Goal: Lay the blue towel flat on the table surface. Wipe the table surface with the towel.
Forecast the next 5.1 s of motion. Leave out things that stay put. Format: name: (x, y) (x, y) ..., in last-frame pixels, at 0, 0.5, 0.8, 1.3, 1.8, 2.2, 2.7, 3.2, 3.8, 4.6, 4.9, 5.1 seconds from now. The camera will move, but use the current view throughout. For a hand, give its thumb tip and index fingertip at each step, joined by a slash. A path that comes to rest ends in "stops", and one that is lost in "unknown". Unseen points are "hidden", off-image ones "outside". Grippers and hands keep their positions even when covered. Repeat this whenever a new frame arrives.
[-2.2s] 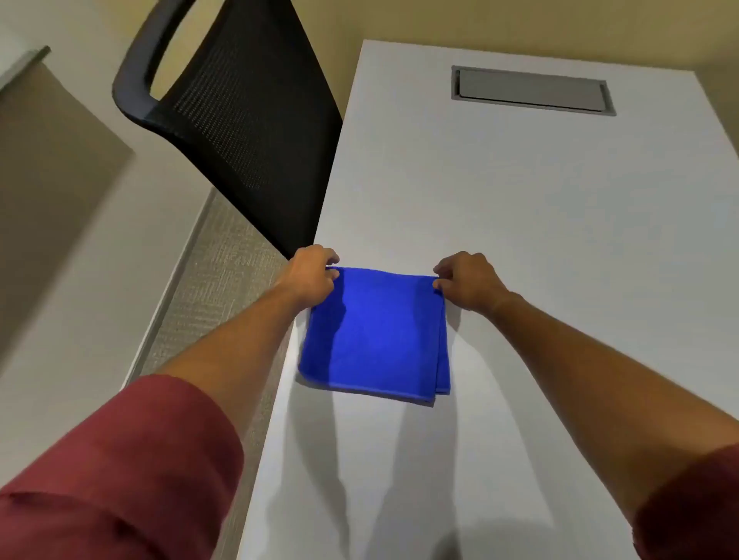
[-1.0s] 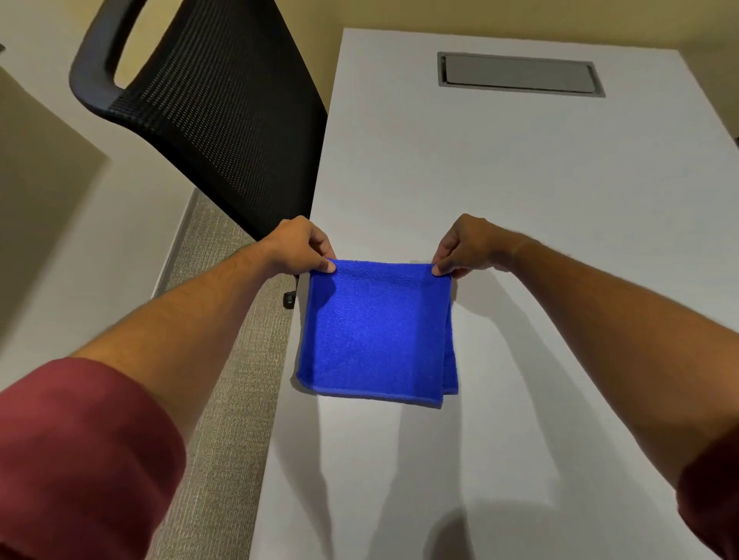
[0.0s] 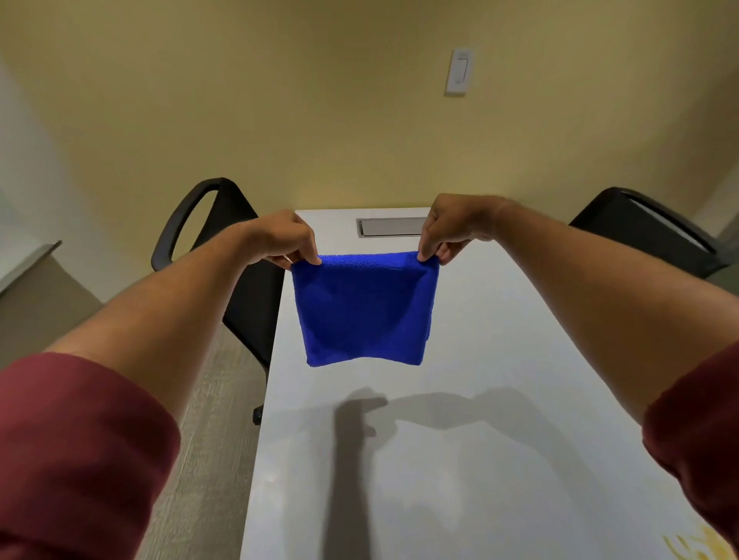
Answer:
blue towel: (365, 307) (506, 366) (682, 456) outside outside outside outside (714, 524) (698, 518) (690, 492) (731, 518) (713, 503)
left hand: (313, 259)/(312, 259) (428, 296)/(431, 299) (547, 367)/(555, 371) (718, 479)/(728, 484) outside outside outside (628, 464)/(595, 437) (612, 516)/(577, 478) (615, 512)/(581, 475) stops
right hand: (425, 259)/(427, 254) (566, 299)/(558, 288) (708, 357)/(690, 342) outside outside outside outside (710, 442)/(697, 429) (649, 535)/(633, 477) (643, 495)/(622, 459) (687, 523)/(661, 480) (657, 496)/(643, 460)

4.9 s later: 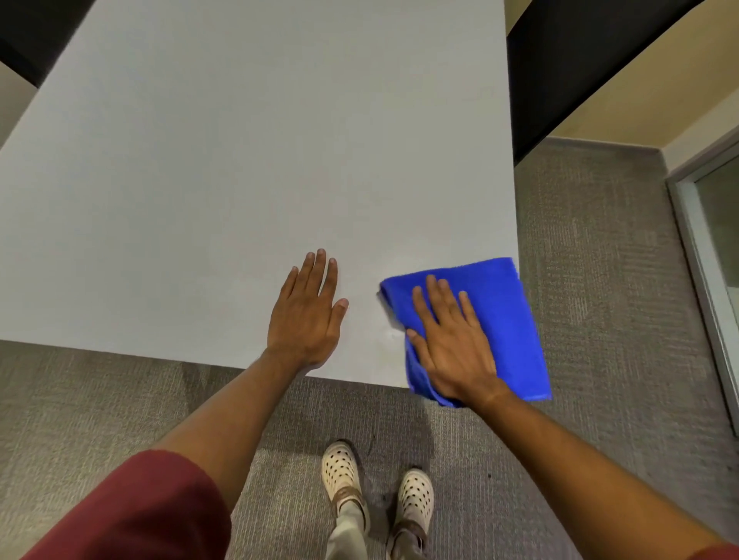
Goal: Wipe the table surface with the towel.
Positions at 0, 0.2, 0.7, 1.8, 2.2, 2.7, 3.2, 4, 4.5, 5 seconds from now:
blue towel: (471, 331) (462, 315) (492, 326) (491, 314) (495, 278) (505, 308) (501, 266) (505, 320) (503, 338) (504, 266)
left hand: (341, 298)/(328, 258) (341, 299)/(329, 259) (365, 290)/(351, 247) (393, 278)/(381, 237) (395, 278)/(382, 237) (424, 278)/(414, 236) (444, 274)/(437, 234) stops
right hand: (414, 324)/(424, 285) (401, 295)/(421, 263) (441, 304)/(466, 268) (447, 312)/(452, 276) (465, 262)/(485, 237) (484, 284)/(511, 261) (492, 251)/(516, 228) (481, 300)/(490, 270) (485, 330)/(495, 298) (509, 252)/(527, 226)

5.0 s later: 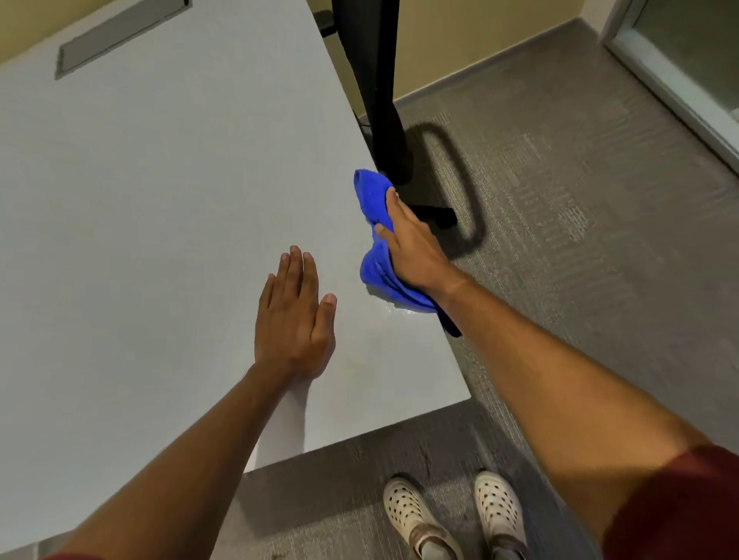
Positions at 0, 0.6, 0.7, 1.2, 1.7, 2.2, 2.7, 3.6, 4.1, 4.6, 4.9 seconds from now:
blue towel: (393, 247) (392, 245) (400, 269) (395, 256) (385, 255) (395, 275) (395, 283) (405, 295) (410, 303) (428, 357) (420, 344)
right hand: (384, 232)/(394, 193) (386, 232)/(393, 193) (389, 251)/(397, 209) (363, 252)/(389, 212) (388, 241)/(399, 203) (383, 266)/(406, 222) (386, 273)/(407, 228) (396, 272)/(406, 226) (406, 287)/(416, 243) (414, 330)/(428, 283) (409, 322)/(427, 275)

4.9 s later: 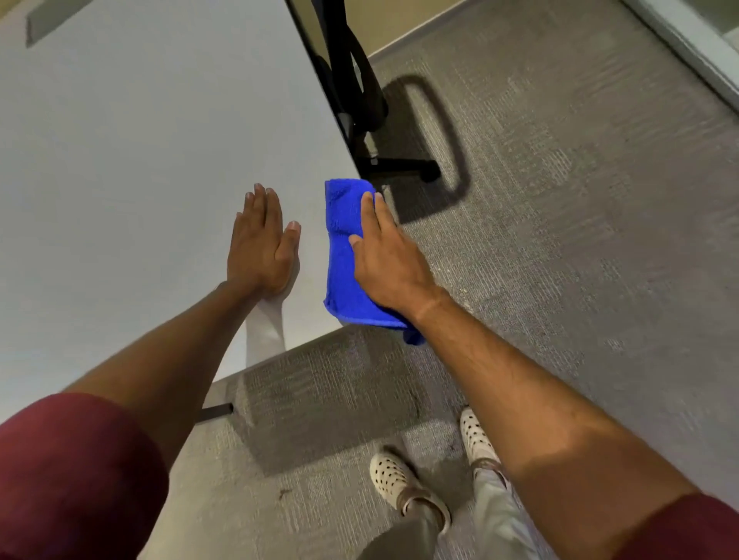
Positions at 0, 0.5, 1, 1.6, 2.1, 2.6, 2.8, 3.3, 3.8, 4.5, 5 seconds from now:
blue towel: (368, 259) (369, 258) (364, 247) (379, 280) (376, 299) (367, 309) (305, 328) (305, 327) (325, 320) (302, 320) (324, 297)
left hand: (290, 224)/(267, 193) (287, 246)/(267, 211) (280, 276)/(259, 240) (261, 278)/(246, 239) (229, 313)/(213, 276) (225, 317)/(214, 278) (218, 324)/(216, 281) (188, 332)/(173, 298) (187, 333)/(169, 298) stops
right hand: (355, 237)/(372, 195) (346, 247)/(371, 201) (336, 229)/(363, 183) (361, 246)/(389, 209) (331, 287)/(363, 250) (316, 318)/(337, 272) (253, 368)/(260, 316) (260, 364)/(258, 313) (279, 339)/(293, 290) (242, 338)/(258, 290) (258, 300)/(281, 251)

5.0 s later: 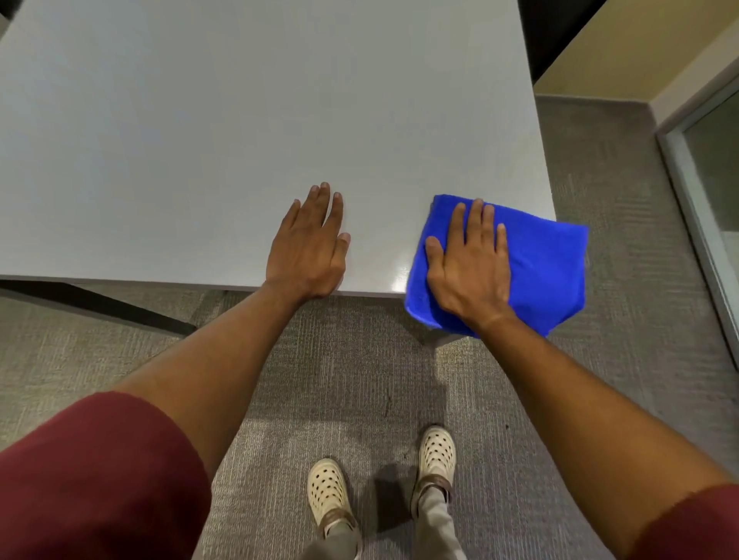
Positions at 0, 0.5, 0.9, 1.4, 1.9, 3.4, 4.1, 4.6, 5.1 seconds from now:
blue towel: (499, 267) (456, 266) (470, 270) (525, 280) (487, 283) (485, 286) (545, 303) (526, 285) (512, 278)
right hand: (436, 240)/(467, 209) (438, 251)/(472, 215) (459, 263)/(492, 228) (502, 292)/(536, 252) (452, 293)/(481, 253) (473, 293)/(476, 261) (554, 304)/(554, 277) (508, 268)/(542, 236) (481, 273)/(510, 232)

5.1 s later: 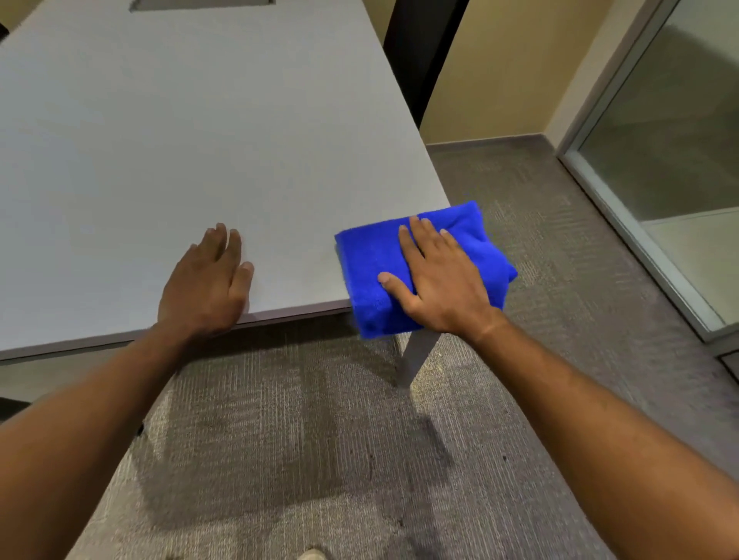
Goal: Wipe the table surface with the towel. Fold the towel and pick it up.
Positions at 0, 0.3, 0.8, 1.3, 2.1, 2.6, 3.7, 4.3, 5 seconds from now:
blue towel: (421, 269) (394, 260) (359, 251) (356, 246) (360, 225) (374, 225) (368, 253) (368, 261) (305, 144)
left hand: (247, 262)/(231, 233) (244, 258)/(230, 231) (242, 256)/(230, 234) (298, 299)/(274, 269) (366, 289)/(333, 258) (323, 254)/(319, 243) (277, 217)/(271, 212) (287, 221)/(283, 224) (190, 112)/(181, 106)
right hand: (387, 268)/(411, 227) (340, 243)/(371, 205) (312, 232)/(343, 192) (416, 240)/(413, 240) (415, 218)/(411, 224) (413, 171)/(409, 175) (400, 179)/(401, 172) (396, 192)/(397, 188) (366, 67)/(366, 68)

